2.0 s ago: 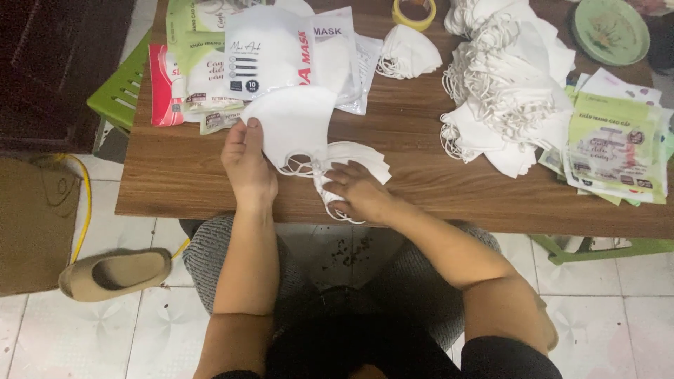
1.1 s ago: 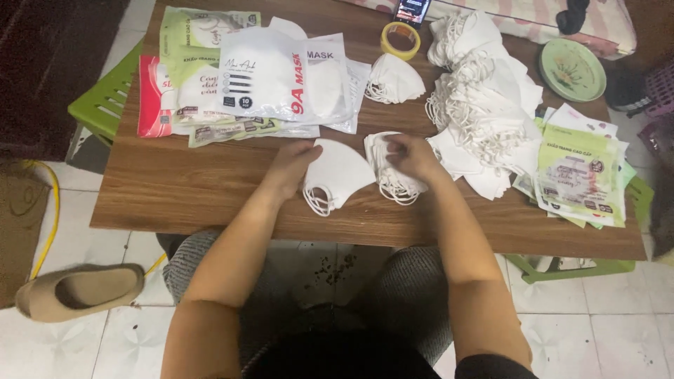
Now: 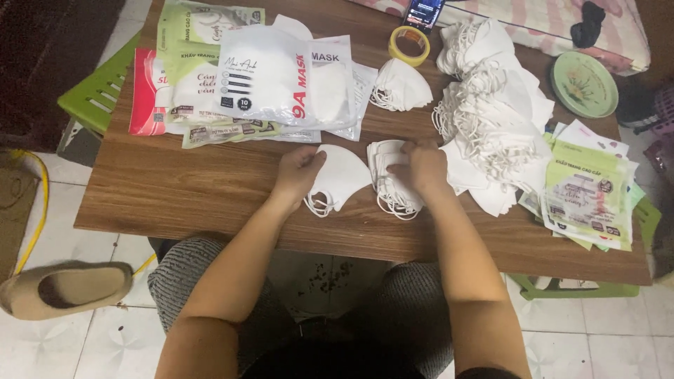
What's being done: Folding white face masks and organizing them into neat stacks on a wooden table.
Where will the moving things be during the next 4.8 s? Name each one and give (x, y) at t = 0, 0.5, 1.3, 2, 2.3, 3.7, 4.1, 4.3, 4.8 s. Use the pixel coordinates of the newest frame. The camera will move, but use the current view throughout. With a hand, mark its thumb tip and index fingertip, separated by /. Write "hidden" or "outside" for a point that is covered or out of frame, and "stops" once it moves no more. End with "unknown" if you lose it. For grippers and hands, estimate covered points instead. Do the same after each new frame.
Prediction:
stack of white face masks: (337, 178) (336, 176) (332, 189) (342, 188) (339, 184) (334, 198) (345, 186) stops
white face mask: (399, 169) (400, 169) (359, 188) (346, 183) (343, 179) hidden hidden hidden hidden
white face mask: hidden hidden (396, 168) (396, 168) (396, 168) (356, 193) (348, 183) stops
left hand: (327, 153)/(329, 154) (325, 153)/(329, 153) (337, 165)/(343, 163) (336, 167)/(337, 164) (333, 161)/(335, 160) (343, 171)/(347, 170) (336, 165)/(336, 161) stops
right hand: (393, 168)/(402, 151) (398, 167)/(401, 152) (354, 173)/(357, 169) (382, 163)/(380, 156) (396, 172)/(399, 150) (354, 176)/(356, 168) (382, 160)/(379, 152) (400, 173)/(400, 152) (402, 172)/(402, 159)

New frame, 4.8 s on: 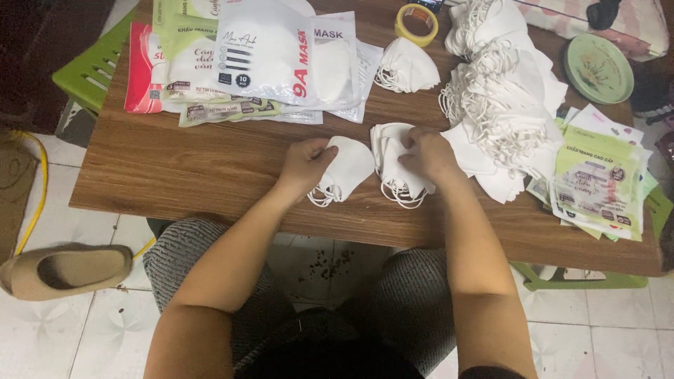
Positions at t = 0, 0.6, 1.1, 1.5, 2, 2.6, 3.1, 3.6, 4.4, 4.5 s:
stack of white face masks: (344, 169) (337, 166) (343, 185) (349, 174) (345, 170) (344, 171) (339, 170) (343, 183) (348, 180) (348, 180)
white face mask: (403, 156) (383, 167) (358, 180) (354, 169) (350, 165) (351, 167) (344, 165) hidden hidden hidden
white face mask: hidden hidden (406, 153) (406, 153) (406, 153) (406, 156) (391, 182) (360, 180) (355, 175) (355, 175)
right hand: (407, 159)/(407, 146) (383, 152)/(382, 144) (357, 161)/(360, 156) (382, 142)/(381, 136) (408, 157)/(408, 140) (407, 156)/(408, 146) (393, 159)/(393, 152) (360, 158)/(360, 154) (402, 155)/(410, 133) (402, 153)/(411, 131)

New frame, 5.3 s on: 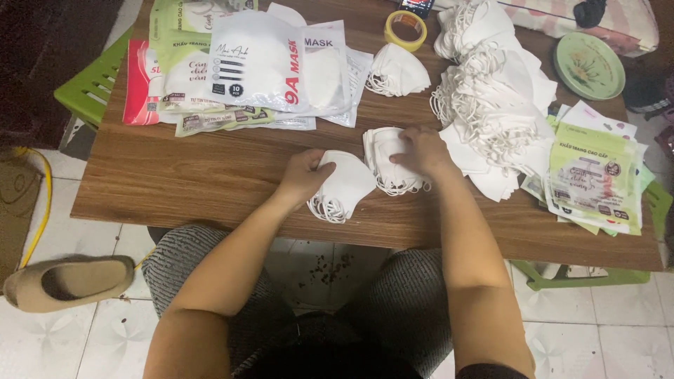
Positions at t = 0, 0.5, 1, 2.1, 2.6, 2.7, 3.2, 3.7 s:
white face mask: (396, 156) (396, 156) (399, 154) (353, 181) (363, 162) (364, 167) (347, 182) (346, 178)
left hand: (337, 165)/(335, 156) (335, 165)/(335, 157) (335, 164)/(335, 157) (336, 152)/(335, 151) (324, 156)/(324, 140) (326, 157)/(327, 143) (337, 163)/(335, 148) (329, 160)/(331, 141)
right hand: (394, 158)/(402, 137) (394, 157)/(401, 135) (396, 157)/(407, 144) (348, 164)/(353, 163) (368, 148)/(366, 144) (370, 146)/(367, 146) (344, 162)/(346, 160) (394, 155)/(408, 125)

